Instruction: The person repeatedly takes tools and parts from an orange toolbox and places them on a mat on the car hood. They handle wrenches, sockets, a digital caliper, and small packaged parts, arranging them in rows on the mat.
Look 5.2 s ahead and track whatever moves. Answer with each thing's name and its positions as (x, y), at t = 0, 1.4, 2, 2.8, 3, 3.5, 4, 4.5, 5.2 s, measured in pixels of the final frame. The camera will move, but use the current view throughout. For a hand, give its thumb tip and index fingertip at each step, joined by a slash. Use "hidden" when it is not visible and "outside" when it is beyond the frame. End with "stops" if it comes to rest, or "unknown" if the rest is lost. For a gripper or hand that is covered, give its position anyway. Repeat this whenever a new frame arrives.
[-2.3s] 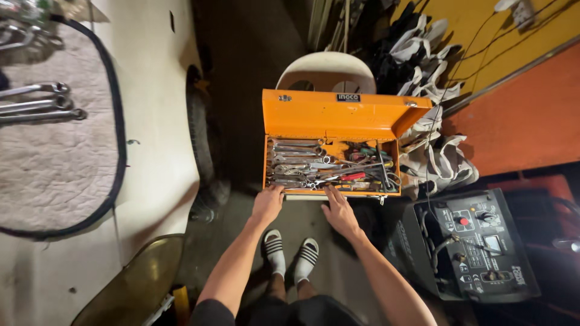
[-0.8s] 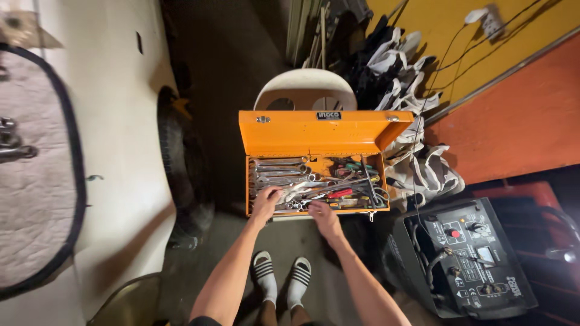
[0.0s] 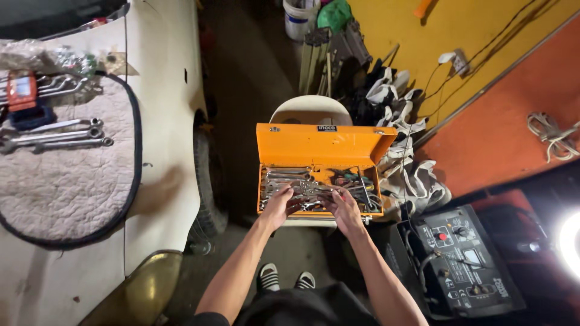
metal locking pliers: (312, 196) (129, 152) (84, 110) (91, 101) (75, 99) stops
left hand: (291, 190)/(297, 183) (137, 160)/(143, 153) (100, 127)/(100, 119) (116, 125)/(109, 115) (113, 126)/(103, 116) (95, 123)/(74, 111) (166, 140)/(150, 123) (256, 175)/(245, 156) (271, 191)/(264, 170)
right hand: (335, 193)/(331, 187) (167, 165)/(169, 149) (125, 123)/(124, 110) (129, 114)/(128, 100) (132, 118)/(127, 98) (139, 124)/(140, 103) (219, 150)/(227, 126) (315, 192)/(322, 171) (333, 202)/(337, 183)

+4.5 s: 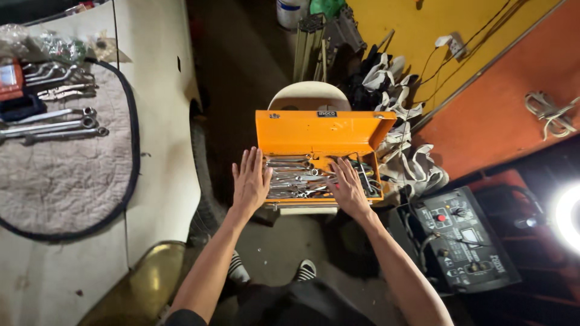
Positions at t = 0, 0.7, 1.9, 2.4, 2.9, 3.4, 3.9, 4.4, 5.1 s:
large shiny combination wrench: (289, 163) (289, 163) (289, 163) (289, 163) (286, 170) (291, 165) (306, 176) (312, 175) (284, 168)
left hand: (269, 169)/(258, 149) (285, 184)/(277, 163) (280, 183)/(277, 186) (300, 184)/(304, 184) (279, 179)/(281, 177) (278, 183)/(279, 181) (273, 177)/(279, 175) (275, 182)/(277, 177) (247, 174)/(249, 167)
right hand: (328, 184)/(335, 163) (347, 193)/(349, 174) (311, 191)/(311, 185) (307, 172)/(305, 173) (307, 168)/(310, 170) (315, 171)/(315, 173) (339, 186)/(336, 185) (347, 182)/(342, 174) (320, 170)/(317, 162)

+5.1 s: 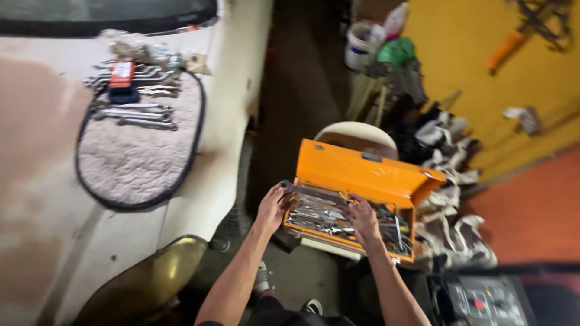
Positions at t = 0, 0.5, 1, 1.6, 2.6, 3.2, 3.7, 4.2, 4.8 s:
large shiny combination wrench: (316, 193) (250, 152) (169, 114) (155, 132) (129, 127) stops
left hand: (280, 189)/(284, 184) (219, 151)/(223, 148) (143, 123)/(143, 122) (131, 139)/(133, 137) (159, 132)/(148, 124) (261, 130)/(252, 111) (328, 177)/(320, 154) (319, 183)/(313, 162) (307, 181)/(302, 162)
right hand: (351, 204)/(349, 196) (277, 162)/(277, 155) (194, 119)/(194, 112) (177, 138)/(175, 130) (196, 136)/(194, 123) (302, 152)/(311, 136) (368, 199)/(381, 184) (373, 207)/(387, 190) (356, 203)/(368, 187)

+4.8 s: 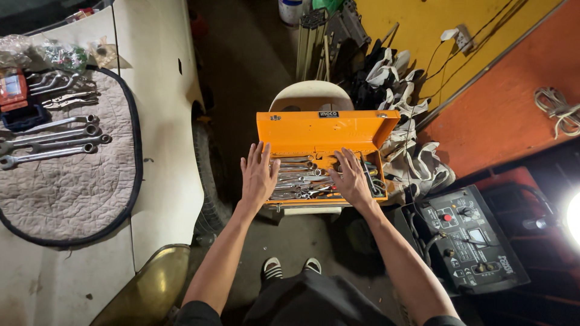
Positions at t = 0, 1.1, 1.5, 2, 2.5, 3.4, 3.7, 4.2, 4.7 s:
long dark combination wrench: hidden (287, 177) (287, 177) (298, 185) (311, 184) (262, 161) (194, 152) (101, 141) (80, 130)
left hand: (277, 162)/(267, 144) (282, 195)/(283, 193) (280, 195)/(282, 192) (276, 190)/(278, 190) (284, 179)/(286, 178) (221, 166)/(225, 165) (157, 166)/(162, 164) (80, 158)/(76, 153) (61, 150)/(61, 142)
right hand: (331, 171)/(338, 152) (310, 182)/(306, 177) (310, 182)/(306, 177) (321, 193)/(319, 185) (341, 195)/(343, 188) (296, 167)/(297, 153) (230, 153)/(227, 140) (144, 144)/(139, 131) (128, 131)/(123, 122)

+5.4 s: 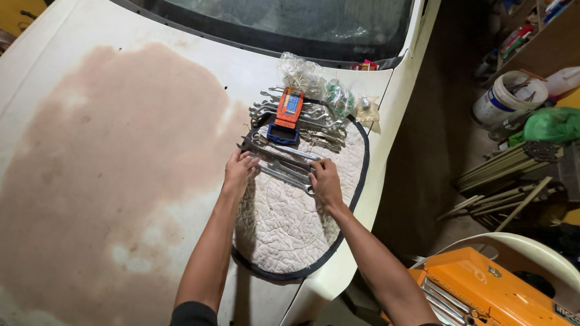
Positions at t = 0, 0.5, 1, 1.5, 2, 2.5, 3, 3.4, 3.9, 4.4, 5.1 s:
smaller silver combination wrench: hidden hidden hidden hidden hidden hidden hidden hidden hidden (416, 317) (440, 323)
left hand: (249, 157)/(243, 149) (258, 167)/(255, 156) (336, 200)/(327, 175) (439, 262)/(437, 231) outside/(499, 313) outside/(498, 321) outside/(498, 322) outside/(444, 325) (395, 316)/(395, 312) (398, 303)/(398, 300) (429, 321)/(428, 316)
right hand: (309, 174)/(311, 163) (312, 181)/(315, 166) (368, 220)/(383, 200) (500, 322)/(530, 308) outside outside outside outside outside outside outside

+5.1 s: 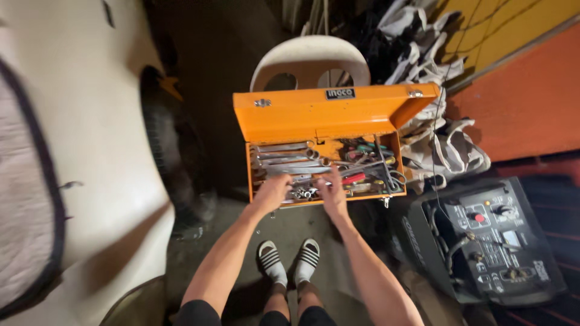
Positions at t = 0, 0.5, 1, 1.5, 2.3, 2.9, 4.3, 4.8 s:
smaller silver combination wrench: (302, 181) (322, 201) (332, 241) (245, 242) outside outside outside outside
left hand: (291, 187)/(290, 182) (287, 180)/(290, 178) (270, 188)/(283, 184) (209, 190)/(216, 176) (10, 183)/(22, 174) outside outside (24, 163)/outside
right hand: (321, 183)/(328, 172) (355, 188)/(349, 180) (373, 194)/(360, 182) (311, 177)/(300, 170) (79, 176)/(77, 161) (14, 155)/(7, 142) (20, 166)/(4, 149) (83, 155)/(84, 111)

